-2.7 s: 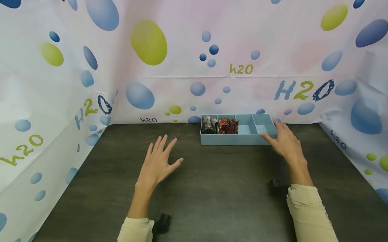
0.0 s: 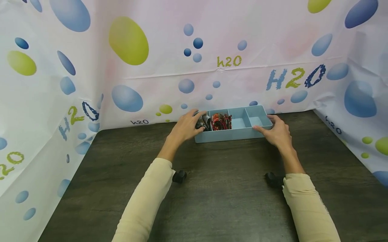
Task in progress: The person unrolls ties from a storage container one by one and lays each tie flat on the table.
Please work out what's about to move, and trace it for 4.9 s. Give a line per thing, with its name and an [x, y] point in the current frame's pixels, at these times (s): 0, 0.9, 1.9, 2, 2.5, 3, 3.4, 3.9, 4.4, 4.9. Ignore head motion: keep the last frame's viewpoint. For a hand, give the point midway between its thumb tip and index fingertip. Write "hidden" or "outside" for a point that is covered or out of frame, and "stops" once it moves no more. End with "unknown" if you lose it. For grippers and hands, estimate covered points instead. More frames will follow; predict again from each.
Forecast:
brown and grey floral tie: [204, 122] [202, 123] [203, 124] [203, 123] [203, 123] [202, 122] [201, 121] [200, 120] [198, 120] [195, 124]
left hand: [205, 119] [205, 124] [206, 125] [205, 125] [205, 125] [205, 123] [203, 121] [201, 119] [198, 118] [196, 121]

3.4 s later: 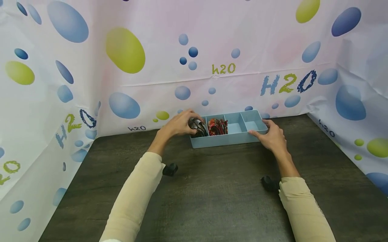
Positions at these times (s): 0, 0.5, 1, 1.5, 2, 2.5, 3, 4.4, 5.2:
brown and grey floral tie: [198, 127] [197, 126] [194, 126] [192, 130] [190, 137] [191, 142] [195, 153] [199, 160] [202, 161]
left hand: [200, 127] [198, 125] [194, 124] [192, 127] [190, 134] [190, 141] [194, 152] [199, 158] [203, 160]

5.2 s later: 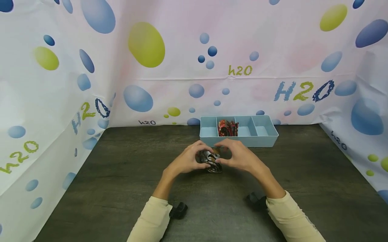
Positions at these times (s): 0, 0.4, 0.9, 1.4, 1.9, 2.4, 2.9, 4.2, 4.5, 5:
brown and grey floral tie: [210, 161] [211, 161] [211, 159] [213, 159] [218, 161] [220, 162] [219, 162] [220, 162] [219, 162] [216, 163]
left hand: [211, 159] [212, 160] [212, 157] [210, 157] [208, 158] [207, 158] [205, 159] [207, 158] [205, 157] [197, 154]
right hand: [215, 155] [210, 159] [212, 158] [221, 156] [234, 159] [241, 166] stops

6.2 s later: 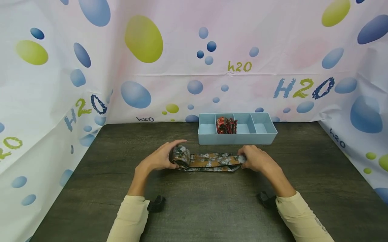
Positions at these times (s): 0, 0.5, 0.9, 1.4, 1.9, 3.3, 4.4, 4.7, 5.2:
brown and grey floral tie: [207, 161] [206, 161] [207, 161] [209, 161] [209, 161] [198, 161] [195, 161] [195, 161] [200, 161]
left hand: [182, 154] [179, 153] [179, 154] [183, 155] [184, 154] [160, 153] [152, 155] [152, 155] [155, 151]
right hand: [240, 163] [240, 163] [240, 164] [240, 164] [240, 163] [240, 163] [239, 163] [240, 163] [250, 159]

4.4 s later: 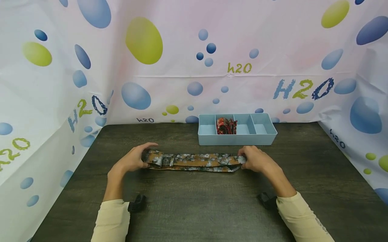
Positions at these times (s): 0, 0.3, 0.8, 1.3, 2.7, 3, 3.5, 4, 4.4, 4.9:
brown and grey floral tie: [195, 161] [195, 161] [200, 161] [214, 161] [224, 162] [223, 162] [225, 162] [222, 162] [218, 162] [217, 162]
left hand: [153, 156] [152, 156] [155, 152] [169, 151] [179, 157] [180, 157] [184, 158] [176, 155] [169, 155] [166, 157]
right hand: [240, 163] [240, 164] [250, 160] [267, 159] [274, 165] stops

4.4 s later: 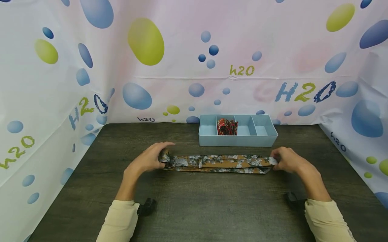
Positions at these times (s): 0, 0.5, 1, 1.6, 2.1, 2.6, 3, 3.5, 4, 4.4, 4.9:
brown and grey floral tie: [218, 163] [217, 163] [217, 163] [217, 163] [216, 164] [214, 163] [220, 163] [231, 163] stops
left hand: [170, 155] [166, 157] [166, 157] [168, 157] [166, 158] [160, 156] [162, 154] [171, 154] [172, 158] [174, 158] [178, 159]
right hand: [274, 167] [274, 166] [273, 167] [274, 166] [274, 166] [274, 166] [283, 161] [296, 161] [292, 167] stops

